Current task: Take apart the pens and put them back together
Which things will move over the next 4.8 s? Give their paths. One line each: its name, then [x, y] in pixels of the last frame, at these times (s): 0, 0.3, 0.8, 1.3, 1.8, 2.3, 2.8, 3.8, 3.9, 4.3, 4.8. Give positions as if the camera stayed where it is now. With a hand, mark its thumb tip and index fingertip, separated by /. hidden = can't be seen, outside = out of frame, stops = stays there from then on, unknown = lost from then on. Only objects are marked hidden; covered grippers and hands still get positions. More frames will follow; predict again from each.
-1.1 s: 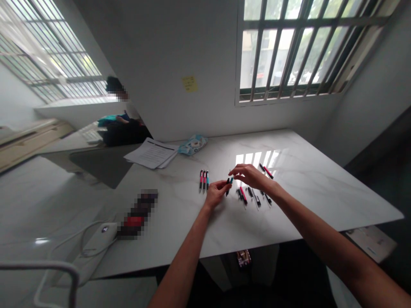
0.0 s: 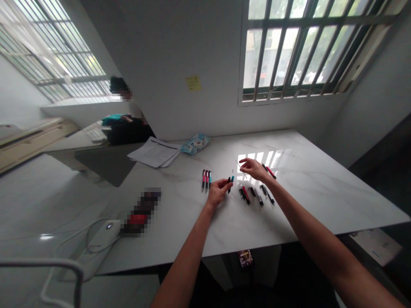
black pen grip section: [229, 190] [229, 190] [228, 187] [228, 189] [229, 191] [229, 192] [229, 191] [249, 162] [248, 163] [248, 163] [242, 168]
thin pen ink refill: [241, 169] [236, 165] [228, 167] [231, 167] [237, 171] [238, 172] [236, 171] [231, 168] [234, 170] [238, 173] [237, 174]
right hand: [241, 168]/[239, 164] [235, 166]/[235, 163] [234, 168]/[235, 168] [238, 170]/[236, 169] [245, 163]/[244, 162] [244, 165]/[244, 162] [236, 179]/[234, 174] [251, 159]/[250, 162] [249, 161]/[248, 162] [250, 163]/[251, 157] [246, 167]/[245, 161]

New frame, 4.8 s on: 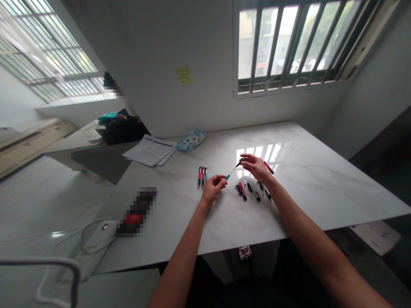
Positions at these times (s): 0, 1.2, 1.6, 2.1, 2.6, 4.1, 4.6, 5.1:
teal pen barrel: [227, 178] [222, 177] [224, 177] [225, 177] [226, 177] [207, 175] stops
black pen grip section: [238, 164] [230, 174] [231, 173] [231, 174] [232, 174] [210, 185] [211, 186] hidden
left hand: [227, 180]/[227, 178] [223, 178]/[222, 176] [224, 178]/[222, 176] [225, 179]/[223, 177] [224, 179]/[222, 177] [202, 176]/[198, 170] [202, 175]/[196, 167] [206, 176]/[202, 166]
right hand: [241, 163]/[241, 157] [234, 173]/[234, 174] [233, 173]/[234, 175] [233, 172]/[236, 176] [232, 172]/[236, 178] [208, 183]/[211, 180] [234, 172]/[226, 164] [267, 163]/[258, 153]

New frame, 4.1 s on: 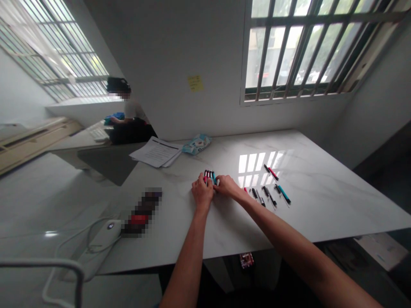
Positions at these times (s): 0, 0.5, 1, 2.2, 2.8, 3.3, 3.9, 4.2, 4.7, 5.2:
black pen grip section: [266, 168] [266, 168] [266, 168] [235, 182] [229, 183] [233, 183] stops
left hand: [208, 179]/[204, 173] [209, 178]/[203, 170] [212, 179]/[209, 170] [237, 185]/[232, 181] [234, 184]/[233, 180] [237, 185]/[235, 184] stops
right hand: [214, 186]/[216, 183] [240, 176]/[232, 168] [272, 169]/[263, 159] [235, 189]/[228, 178] [264, 164]/[263, 159] [240, 179]/[240, 175] [239, 184]/[238, 180] [239, 184]/[238, 180] [238, 184]/[237, 183] [239, 184]/[239, 185]

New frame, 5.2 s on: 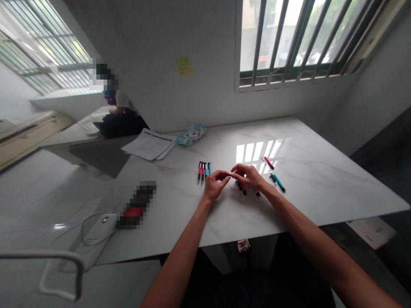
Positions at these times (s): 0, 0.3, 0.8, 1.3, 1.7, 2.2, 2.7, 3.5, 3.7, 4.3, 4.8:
red pen barrel: [269, 163] [269, 163] [269, 163] [268, 162] [272, 158] [226, 171] [226, 172] [228, 175] stops
black pen grip section: [228, 175] [229, 175] [224, 172] [222, 169] [222, 169] [230, 181] [230, 182] [226, 183] stops
left hand: [231, 177]/[229, 176] [231, 178]/[230, 176] [225, 173]/[224, 169] [226, 173]/[224, 171] [227, 173]/[225, 171] [228, 175]/[227, 171] [229, 175]/[227, 171] [230, 177]/[229, 173] stops
right hand: [232, 175]/[233, 176] [232, 175]/[233, 177] [230, 174]/[231, 179] [270, 160]/[269, 158] [272, 159]/[272, 156] [229, 176]/[229, 175] [264, 162]/[265, 159] [242, 162]/[240, 159] [235, 168]/[235, 167] [234, 173]/[228, 173] [264, 165]/[269, 162]

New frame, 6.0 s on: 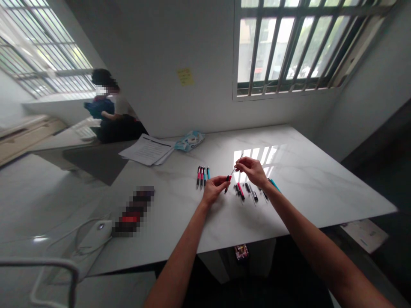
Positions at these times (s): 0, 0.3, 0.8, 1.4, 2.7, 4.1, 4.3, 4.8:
red pen barrel: [229, 180] [228, 179] [229, 179] [230, 182] [230, 181] [219, 179] stops
black pen grip section: [225, 189] [226, 189] [227, 189] [228, 192] [227, 192] [233, 173] [231, 175] [230, 176]
left hand: [232, 183]/[230, 179] [230, 182]/[229, 178] [231, 182]/[230, 179] [232, 184]/[231, 181] [232, 184]/[232, 181] [222, 180]/[223, 177] stops
right hand: [236, 164]/[237, 165] [237, 169]/[237, 166] [260, 165]/[259, 165] [245, 162]/[245, 160] [230, 181]/[230, 179] [233, 174]/[233, 171] [232, 177]/[232, 173] [232, 175]/[231, 176]

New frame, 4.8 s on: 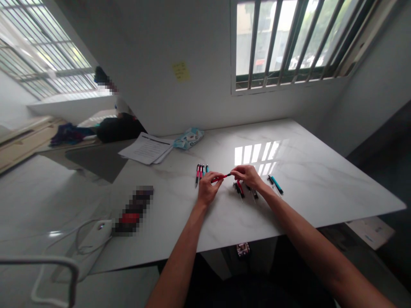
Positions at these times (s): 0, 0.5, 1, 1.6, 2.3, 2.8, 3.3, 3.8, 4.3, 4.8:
left hand: [223, 179]/[225, 177] [224, 178]/[225, 176] [225, 179]/[225, 177] [226, 179]/[226, 177] [225, 179]/[225, 178] [223, 179]/[222, 173] [221, 177]/[220, 170] [204, 172]/[204, 169] [199, 174]/[197, 169] [201, 176]/[202, 170]
right hand: [230, 173]/[231, 174] [233, 173]/[233, 173] [233, 174]/[233, 174] [232, 174]/[235, 176] [233, 175]/[233, 176] [229, 180]/[230, 179] [227, 179]/[229, 178] [232, 174]/[231, 174] [221, 177]/[221, 172] [212, 183]/[212, 179]

